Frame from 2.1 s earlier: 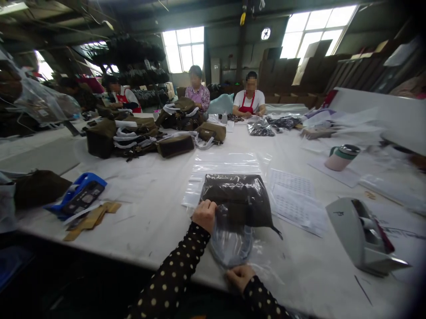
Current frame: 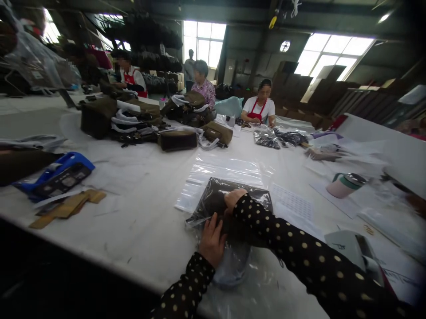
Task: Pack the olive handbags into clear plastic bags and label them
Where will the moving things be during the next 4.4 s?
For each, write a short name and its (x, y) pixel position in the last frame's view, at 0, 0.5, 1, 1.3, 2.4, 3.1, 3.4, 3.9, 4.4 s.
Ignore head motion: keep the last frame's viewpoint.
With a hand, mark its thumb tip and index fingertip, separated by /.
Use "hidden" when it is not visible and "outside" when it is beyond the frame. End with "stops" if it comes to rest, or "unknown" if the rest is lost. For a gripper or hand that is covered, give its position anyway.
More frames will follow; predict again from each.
olive handbag wrapped in clear plastic: (230, 215) (238, 216) (241, 220) (239, 221) (236, 219) (236, 219) (230, 223) (228, 235) (231, 237)
left hand: (222, 235)/(222, 221) outside/(243, 298) (216, 293)/(221, 295) (206, 301)/(210, 300) (204, 298)/(209, 297) (198, 288)/(203, 286) (187, 276)/(192, 274) (215, 274)/(219, 254) (216, 276)/(221, 255)
right hand: (224, 214)/(227, 204) (290, 283)/(277, 281) (288, 276)/(285, 259) (282, 289)/(278, 290) (277, 268)/(277, 262) (266, 264)/(258, 259) (261, 264)/(258, 260) (242, 264)/(247, 263) unknown

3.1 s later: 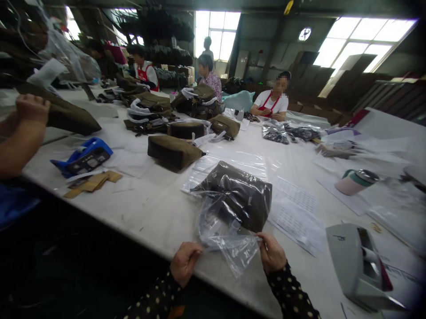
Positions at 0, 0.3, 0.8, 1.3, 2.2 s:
olive handbag wrapped in clear plastic: (236, 199) (230, 201) (228, 212) (230, 214) (225, 201)
left hand: (199, 252)/(203, 252) (190, 240)/(194, 240) (213, 241)/(218, 225) (215, 244)/(220, 228) (217, 229)/(217, 212)
right hand: (261, 239)/(254, 235) (256, 237)/(253, 234) (239, 238)/(244, 239) unknown

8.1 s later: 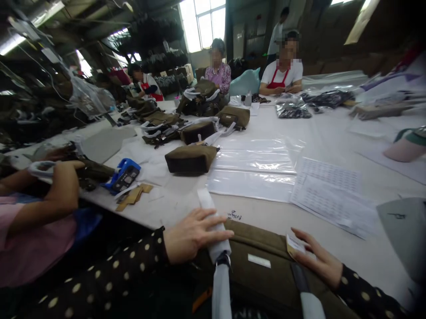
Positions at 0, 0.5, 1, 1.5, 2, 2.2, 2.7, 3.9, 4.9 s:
olive handbag with hang tag: (260, 266) (254, 237) (256, 228) (252, 216) (252, 215) (252, 215) (246, 223) (247, 205) (247, 205)
left hand: (202, 242)/(231, 236) (213, 210)/(212, 195) (223, 227)/(218, 205) (242, 214)/(247, 196) (250, 215)/(253, 198) (249, 216)/(249, 196) (229, 201)/(221, 188) (234, 182)/(232, 180) (220, 168)/(221, 170)
right hand: (295, 248)/(292, 231) (293, 229)/(293, 209) (288, 239)/(297, 212) (267, 219)/(266, 201) (254, 216)/(258, 198) (252, 217)/(258, 199) (250, 221)/(252, 200) (262, 180)/(262, 184) (287, 167)/(280, 170)

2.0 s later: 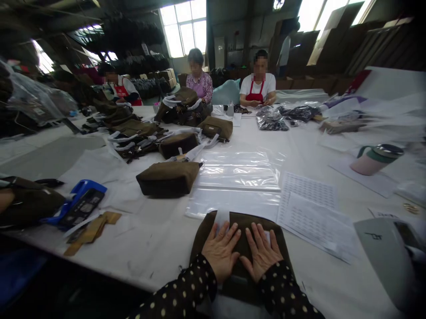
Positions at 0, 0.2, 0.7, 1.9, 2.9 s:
olive handbag with hang tag: (241, 253) (241, 253) (235, 265) (235, 239) (235, 239)
left hand: (238, 256)/(242, 233) (237, 258)/(236, 231) (214, 239)/(204, 220) (220, 206)/(217, 203) (203, 194)/(205, 195)
right hand: (243, 252)/(246, 230) (241, 255)/(247, 231) (239, 261)/(240, 234) (249, 202)/(249, 205) (274, 191)/(267, 193)

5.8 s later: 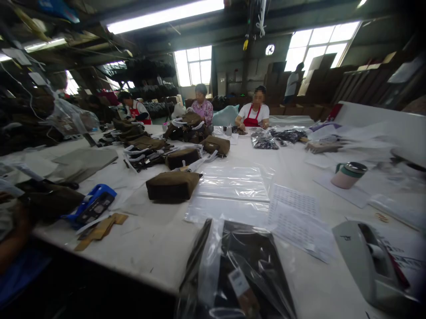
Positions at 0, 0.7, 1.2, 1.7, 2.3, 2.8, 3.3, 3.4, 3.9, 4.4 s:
olive handbag with hang tag: hidden (238, 252) (231, 240) (216, 234) (224, 236) (224, 239) (222, 239) (217, 240) (226, 227) (231, 178)
clear plastic bag: hidden (240, 223) (234, 213) (218, 211) (216, 217) (225, 216) (225, 214) (222, 213) (229, 211) (235, 182)

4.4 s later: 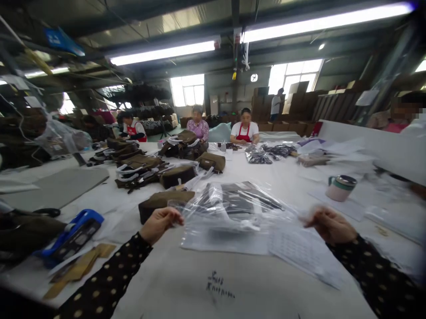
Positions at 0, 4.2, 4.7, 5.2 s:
olive handbag with hang tag: (233, 204) (234, 229) stops
clear plastic bag: (236, 208) (235, 242) stops
sheet of label stickers: (305, 257) (306, 241) (303, 242) (300, 235)
left hand: (175, 213)/(178, 217) (291, 225)/(291, 229) (293, 233)/(291, 233) (293, 227)/(282, 218)
right hand: (315, 212)/(315, 216) (310, 241)/(309, 238) (299, 241)/(298, 243) (310, 235)/(310, 240)

